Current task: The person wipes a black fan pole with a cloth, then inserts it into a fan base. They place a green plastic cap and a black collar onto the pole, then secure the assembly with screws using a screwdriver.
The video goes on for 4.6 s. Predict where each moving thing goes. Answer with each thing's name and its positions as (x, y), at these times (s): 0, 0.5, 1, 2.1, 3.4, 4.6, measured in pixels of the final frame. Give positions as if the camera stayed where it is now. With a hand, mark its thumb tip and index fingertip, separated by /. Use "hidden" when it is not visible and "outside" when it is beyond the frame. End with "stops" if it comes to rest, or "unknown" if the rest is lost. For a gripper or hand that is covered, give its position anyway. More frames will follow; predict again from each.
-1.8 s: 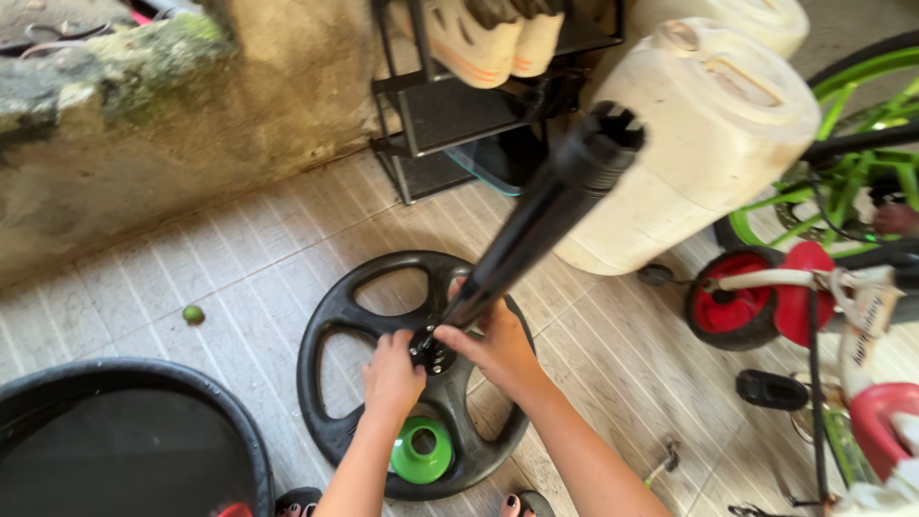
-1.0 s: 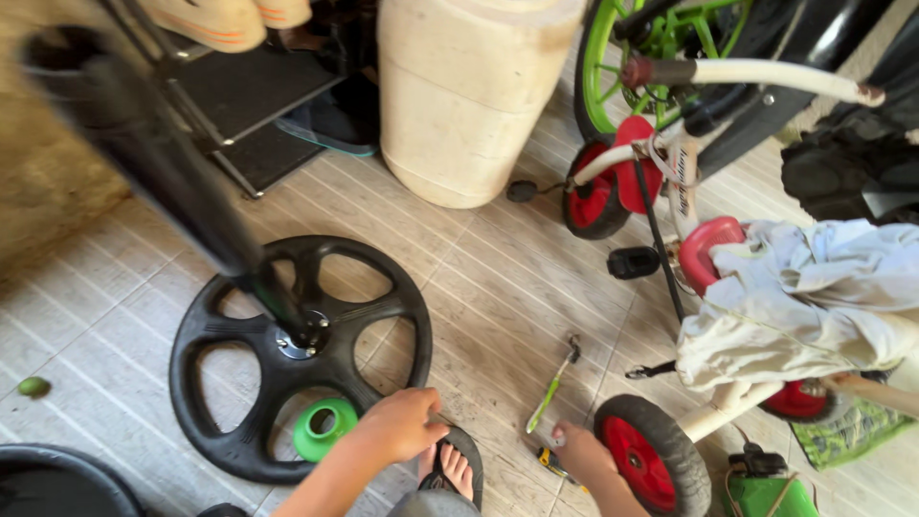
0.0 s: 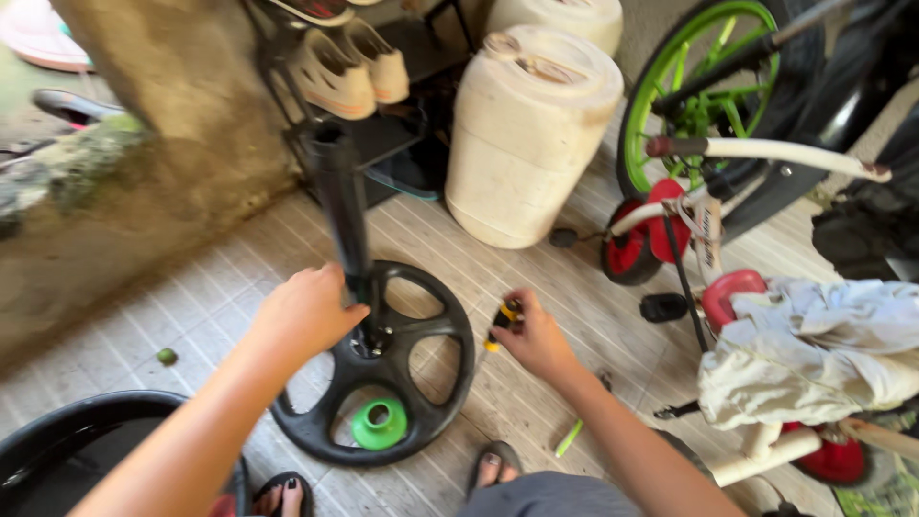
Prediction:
black and yellow screwdriver: (498, 332) (370, 288) (357, 287) (348, 299) (370, 295) (369, 288)
left hand: (364, 312)/(335, 281) (365, 236)/(329, 191) (362, 232)/(335, 201) (361, 232)/(333, 202) (380, 230)/(345, 192) (383, 237)/(332, 196)
right hand: (494, 332)/(509, 301) (402, 290)/(401, 256) (394, 290)/(394, 254) (405, 299)/(392, 276) (401, 272)/(394, 256) (414, 274)/(409, 251)

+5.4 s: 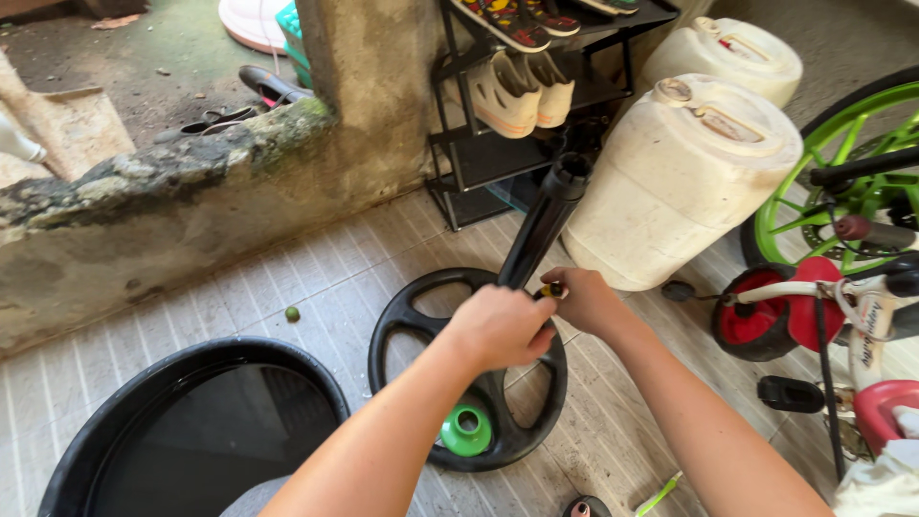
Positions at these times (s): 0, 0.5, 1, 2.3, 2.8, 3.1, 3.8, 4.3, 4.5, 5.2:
black and yellow screwdriver: (543, 294) (541, 291) (540, 294) hidden hidden hidden hidden hidden (534, 296) (525, 309)
left hand: (547, 334)/(532, 320) (525, 347)/(533, 283) (520, 334)/(546, 278) (514, 316)/(531, 299) (515, 319)/(536, 298) (515, 318)/(531, 299) (514, 316)/(537, 290) (511, 318)/(530, 298) (510, 315)/(530, 298) (499, 322)/(537, 289)
right hand: (544, 301)/(544, 279) (545, 299)/(548, 285) (543, 303)/(540, 278) (534, 303)/(530, 280) (533, 308)/(533, 282) (536, 306)/(533, 283) (535, 307)/(531, 279) (531, 305)/(531, 281) (531, 310)/(526, 281) (527, 311)/(525, 281)

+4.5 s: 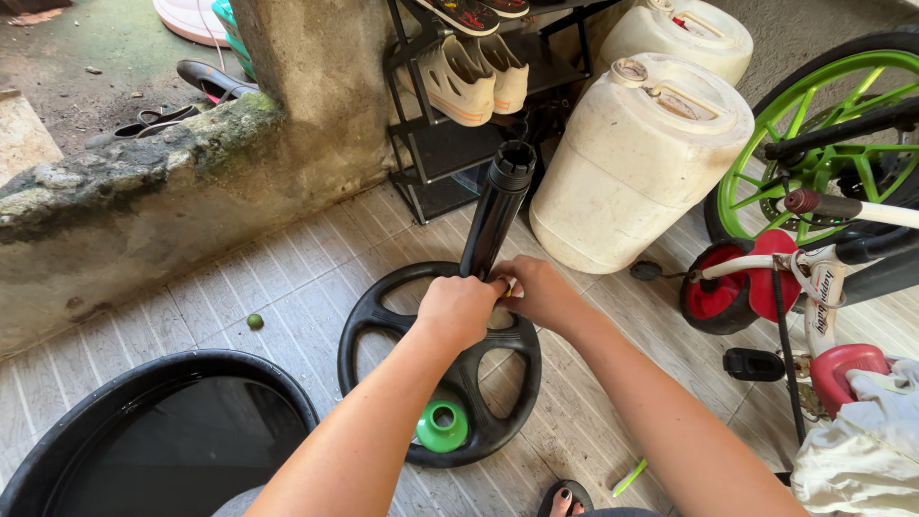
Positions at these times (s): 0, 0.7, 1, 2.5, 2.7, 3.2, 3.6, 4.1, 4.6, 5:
black and yellow screwdriver: (501, 292) (493, 305) (493, 305) (505, 314) (496, 339) (448, 321) (450, 319) (445, 312) (450, 307) (451, 306)
left hand: (478, 313)/(498, 293) (468, 320)/(504, 284) (465, 322)/(500, 284) (432, 319)/(448, 298) (424, 321)/(442, 299) (412, 333)/(433, 309) (410, 333)/(432, 309) (437, 334)/(438, 302) (455, 321)/(446, 306) (455, 320)/(446, 306)
right hand: (499, 306)/(493, 277) (496, 307)/(492, 276) (497, 308)/(496, 272) (516, 316)/(530, 292) (506, 341)/(515, 314) (456, 328)/(465, 303) (455, 322)/(464, 298) (443, 325)/(445, 300) (449, 318)/(450, 298) (450, 318)/(452, 299)

